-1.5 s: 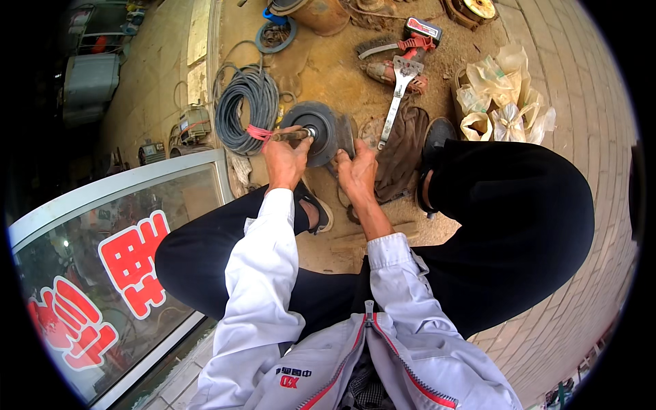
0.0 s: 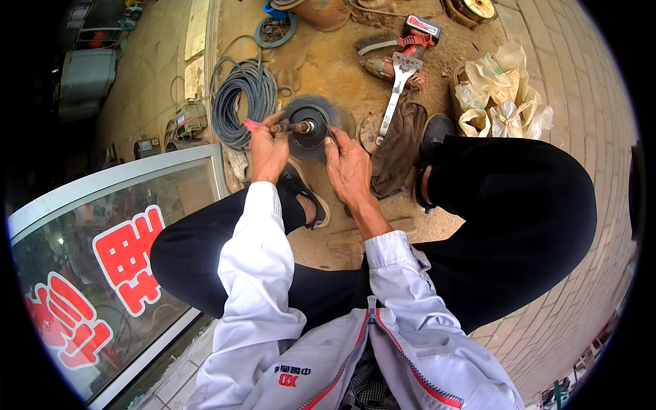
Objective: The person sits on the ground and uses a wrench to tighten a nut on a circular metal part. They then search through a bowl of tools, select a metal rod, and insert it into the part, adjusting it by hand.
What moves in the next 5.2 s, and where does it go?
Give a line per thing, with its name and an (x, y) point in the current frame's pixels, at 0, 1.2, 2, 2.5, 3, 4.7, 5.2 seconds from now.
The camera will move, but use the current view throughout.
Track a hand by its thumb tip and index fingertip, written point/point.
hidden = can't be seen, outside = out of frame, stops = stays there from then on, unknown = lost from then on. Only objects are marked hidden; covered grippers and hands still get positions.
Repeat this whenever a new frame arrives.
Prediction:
flat metal scraper blade: (336, 154) (314, 145) (313, 145) (313, 143) (317, 143) (308, 147) (318, 146)
right hand: (332, 141)/(334, 131) (312, 147)/(316, 156) (312, 148)/(316, 159) (312, 146)/(316, 157) (318, 147)/(325, 154) (312, 143)/(312, 134) (323, 143)/(320, 134)

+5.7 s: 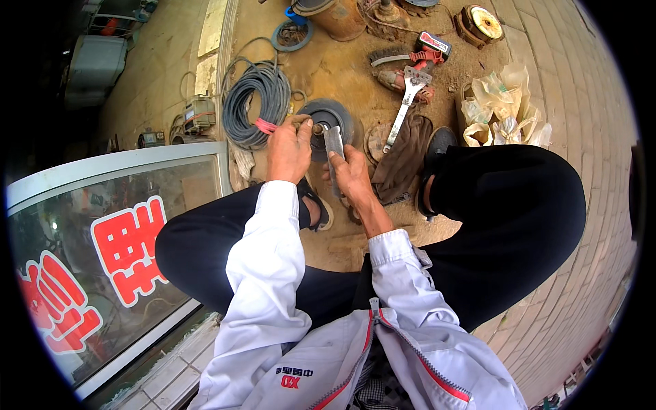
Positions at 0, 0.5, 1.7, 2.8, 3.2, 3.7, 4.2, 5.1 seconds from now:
flat metal scraper blade: (335, 152) (332, 149) (327, 150) hidden hidden hidden hidden (330, 166)
right hand: (331, 152)/(331, 160) (321, 157)/(333, 159) (321, 162)/(338, 157) (316, 141)/(325, 146) (318, 146)/(325, 149) (315, 141)/(321, 143) (310, 141)/(317, 140) (317, 141)/(324, 145)

